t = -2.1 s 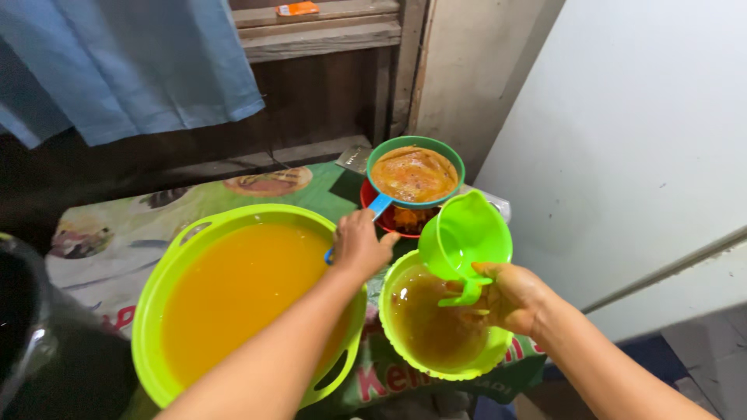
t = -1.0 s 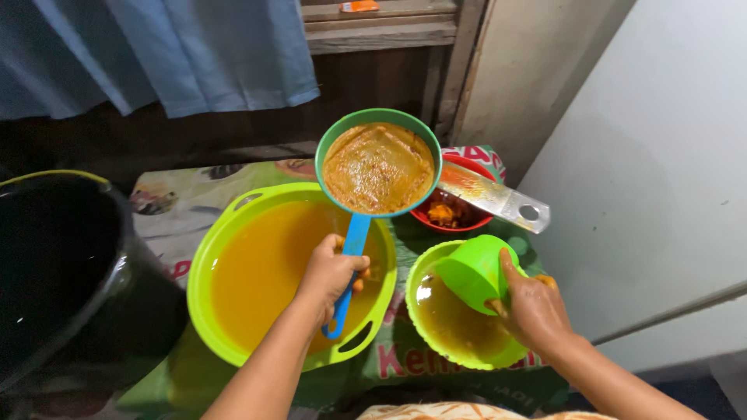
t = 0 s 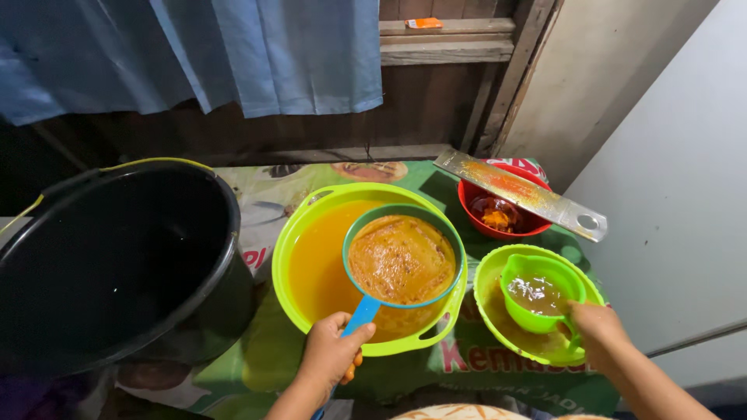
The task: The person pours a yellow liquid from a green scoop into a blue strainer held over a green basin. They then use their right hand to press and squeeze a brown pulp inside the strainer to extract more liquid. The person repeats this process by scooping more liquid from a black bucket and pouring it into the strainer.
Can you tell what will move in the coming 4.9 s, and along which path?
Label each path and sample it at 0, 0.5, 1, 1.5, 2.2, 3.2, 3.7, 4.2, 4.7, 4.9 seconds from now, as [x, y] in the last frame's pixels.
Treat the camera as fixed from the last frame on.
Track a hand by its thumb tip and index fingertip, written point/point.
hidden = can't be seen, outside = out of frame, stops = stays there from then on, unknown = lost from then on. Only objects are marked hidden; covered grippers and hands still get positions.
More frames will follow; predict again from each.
green plastic scoop cup: [540, 294] [510, 248] [476, 240] [469, 227] [454, 226] [524, 308] [539, 310] [510, 242] [463, 228] [454, 223]
right hand: [568, 302]/[564, 309] [542, 259]/[540, 237] [497, 247]/[509, 211] [473, 243]/[480, 200] [467, 253]/[473, 212] [539, 326]/[550, 292] [563, 312]/[564, 299] [541, 258]/[547, 223] [472, 244]/[475, 197] [461, 251]/[450, 205]

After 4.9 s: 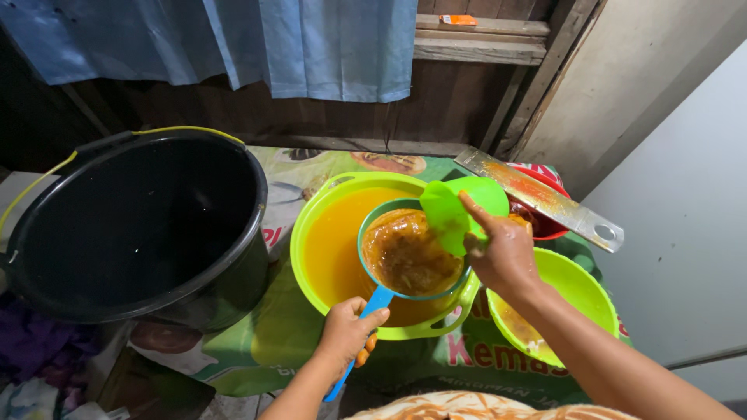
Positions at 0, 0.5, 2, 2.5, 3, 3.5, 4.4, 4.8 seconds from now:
green plastic scoop cup: [463, 213] [443, 219] [536, 300] [514, 232] [458, 204] [456, 203] [565, 185] [569, 183]
right hand: [469, 241]/[461, 195] [456, 251]/[446, 208] [556, 307]/[567, 288] [537, 251]/[549, 215] [467, 252]/[443, 213] [480, 225]/[487, 187] [575, 190]/[568, 191] [531, 191]/[535, 184]

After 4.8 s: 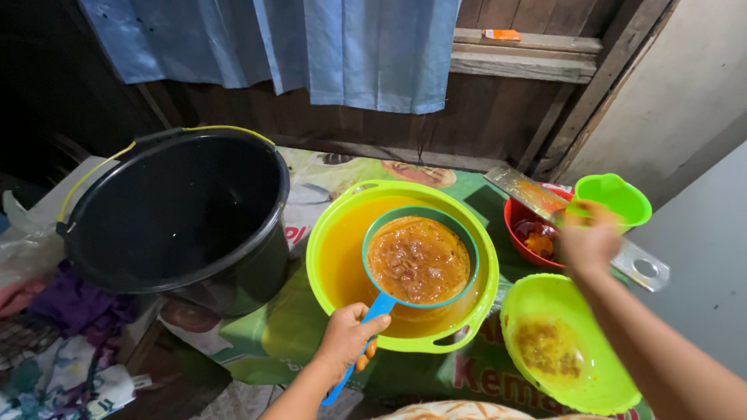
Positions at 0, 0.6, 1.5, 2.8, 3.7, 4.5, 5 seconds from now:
right hand: [562, 216]/[568, 209] [392, 286]/[395, 272] [420, 253]/[416, 241] [428, 272]/[433, 253] [425, 226]/[419, 224] [422, 208]/[422, 224] [417, 205]/[431, 237]

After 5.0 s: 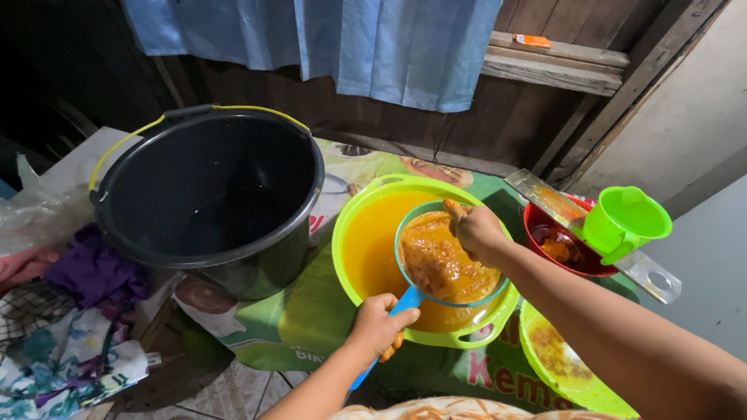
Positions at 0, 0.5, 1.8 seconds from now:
right hand: [446, 201]/[458, 234] [449, 240]/[452, 232] [443, 250]/[435, 241]

